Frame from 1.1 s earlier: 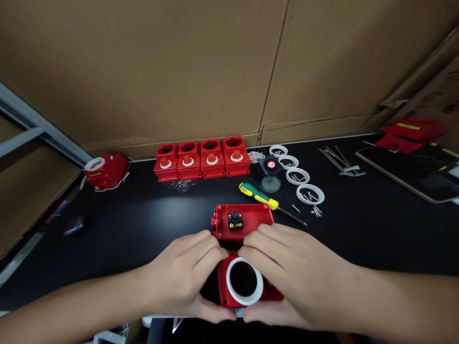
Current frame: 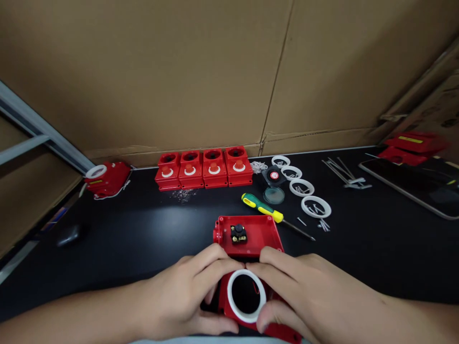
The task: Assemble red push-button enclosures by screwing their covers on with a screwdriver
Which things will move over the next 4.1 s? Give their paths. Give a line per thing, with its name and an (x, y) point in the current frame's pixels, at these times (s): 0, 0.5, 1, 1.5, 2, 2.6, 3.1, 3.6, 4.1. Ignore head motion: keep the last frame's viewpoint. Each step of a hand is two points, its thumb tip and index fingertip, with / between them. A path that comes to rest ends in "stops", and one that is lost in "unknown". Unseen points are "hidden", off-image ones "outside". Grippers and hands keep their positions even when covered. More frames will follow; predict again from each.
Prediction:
white plastic ring: (246, 295) (247, 297) (247, 297) (247, 295) (244, 292) (247, 293) (248, 292) (245, 287) (245, 283)
left hand: (239, 340)/(245, 276) outside/(247, 276) (244, 343)/(242, 278) (242, 339)/(243, 276) (242, 336)/(241, 275) (240, 330)/(243, 275) (245, 339)/(245, 275) (241, 328)/(243, 272) (241, 329)/(243, 268)
right hand: (247, 317)/(254, 287) (242, 334)/(264, 292) (246, 320)/(260, 288) (245, 328)/(263, 288) (247, 303)/(259, 280) (255, 283)/(263, 286) (240, 332)/(258, 287) (247, 318)/(262, 282) (270, 280)/(265, 281)

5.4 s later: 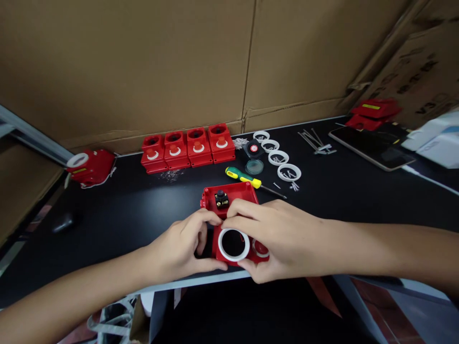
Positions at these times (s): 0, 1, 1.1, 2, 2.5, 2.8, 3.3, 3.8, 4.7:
red enclosure cover with button: (243, 246) (238, 242) (239, 243) (244, 252) (244, 252) (244, 251) (242, 250) (241, 248) (232, 193)
white plastic ring: (234, 243) (231, 241) (232, 241) (281, 179) (285, 186) (295, 186) (299, 185) (306, 189) (306, 189)
left hand: (231, 270)/(219, 227) (225, 270)/(217, 226) (225, 271)/(218, 226) (226, 265)/(224, 226) stops
right hand: (245, 259)/(234, 243) (231, 261)/(233, 231) (233, 255)/(230, 233) (287, 187)/(281, 173) (288, 194)/(286, 176) (294, 193)/(297, 173) (300, 193)/(305, 176) (313, 166)/(320, 158) (273, 156)/(271, 162)

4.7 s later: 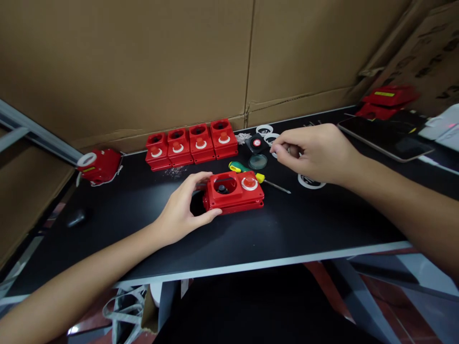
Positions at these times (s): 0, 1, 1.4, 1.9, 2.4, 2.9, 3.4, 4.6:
red enclosure cover with button: (235, 188) (204, 195) (199, 195) (147, 192) (135, 174) (136, 153) stops
red enclosure base with switch: (235, 205) (204, 210) (204, 212) (154, 206) (142, 188) (139, 169) stops
assembled red enclosure with window and yellow label: (99, 165) (99, 165) (99, 165) (99, 165) (99, 165) (99, 165) (101, 168) (179, 230)
white string: (108, 182) (108, 182) (108, 182) hidden hidden hidden (114, 181) (142, 192)
left hand: (220, 210)/(212, 178) (175, 206)/(188, 174) (203, 215)/(205, 195) (151, 194)/(150, 190) (133, 187)/(127, 176) (140, 166)/(130, 144) (109, 166)/(97, 158) (190, 216)/(184, 206)
right hand: (277, 150)/(275, 156) (277, 153)/(280, 162) (275, 155)/(277, 162) (276, 156)/(278, 163) (277, 161)/(278, 166) (277, 160)/(280, 165) (278, 160)/(282, 164) (276, 164)/(277, 167)

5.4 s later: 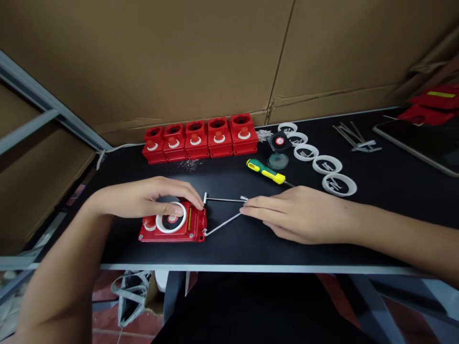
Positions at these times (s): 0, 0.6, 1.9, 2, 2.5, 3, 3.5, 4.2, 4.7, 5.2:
assembled red enclosure with window and yellow label: (173, 222) (171, 197) stops
small metal hammer: (222, 200) (229, 210) (251, 219) (254, 214) (250, 201) hidden hidden hidden hidden hidden
white string: (224, 223) (223, 228) (245, 224) (243, 219) (244, 206) (246, 208) (247, 212) (241, 214) stops
left hand: (190, 214)/(204, 213) (181, 187)/(189, 181) (235, 223)/(234, 228) (236, 218)/(233, 225) (247, 201)/(235, 206) (249, 204)/(240, 211) (249, 219)/(245, 213) (237, 219)/(238, 218) (240, 220)/(238, 219) (244, 221)/(243, 219)
right hand: (268, 217)/(244, 213) (274, 213)/(237, 225) (260, 215)/(260, 216) (257, 215)/(252, 213) (252, 207)/(252, 207) (251, 213)/(253, 212) (254, 214)/(257, 216) (251, 220)/(256, 222) (253, 214)/(250, 217) (253, 210)/(252, 217)

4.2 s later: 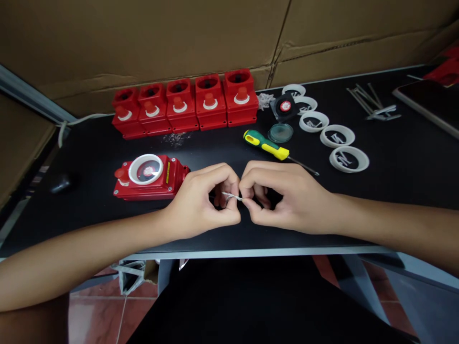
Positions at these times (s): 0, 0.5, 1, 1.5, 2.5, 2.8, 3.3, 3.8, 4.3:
small metal hammer: hidden hidden hidden hidden (262, 165) (263, 166) (251, 176) (238, 187) hidden
left hand: (230, 203)/(231, 202) (233, 204)/(232, 203) (238, 205)/(237, 202) (242, 205)/(239, 201) (235, 202)/(233, 201) (234, 203)/(233, 205) (233, 203)/(230, 205) (231, 200)/(228, 201) (234, 202)/(233, 198)
right hand: (247, 203)/(253, 206) (249, 196)/(246, 200) (250, 192)/(247, 200) (252, 189)/(250, 200) (244, 191)/(249, 204) (238, 197)/(246, 205) (244, 189)/(247, 201) (244, 192)/(241, 196) (245, 188)/(248, 197)

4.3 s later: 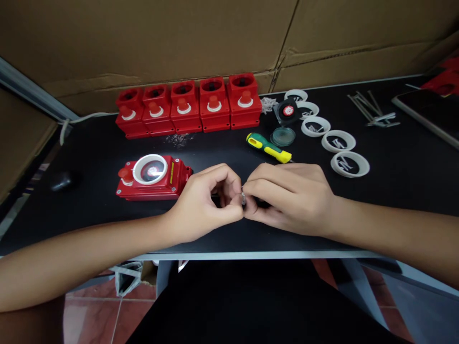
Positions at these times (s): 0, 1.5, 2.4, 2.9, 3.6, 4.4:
small metal hammer: hidden (267, 170) (253, 182) (246, 188) (256, 181) (241, 189)
white string: (243, 201) (240, 200) (238, 197) (244, 199) (256, 187) (244, 215)
left hand: (237, 204)/(236, 200) (237, 208)/(226, 205) (238, 207)/(228, 203) (237, 212)/(235, 200) (249, 204)/(241, 207) (221, 207)/(226, 193)
right hand: (248, 190)/(251, 199) (244, 199)/(254, 202) (246, 198)/(246, 201) (258, 193)/(256, 199) (267, 181)/(277, 179) (256, 189)/(248, 187)

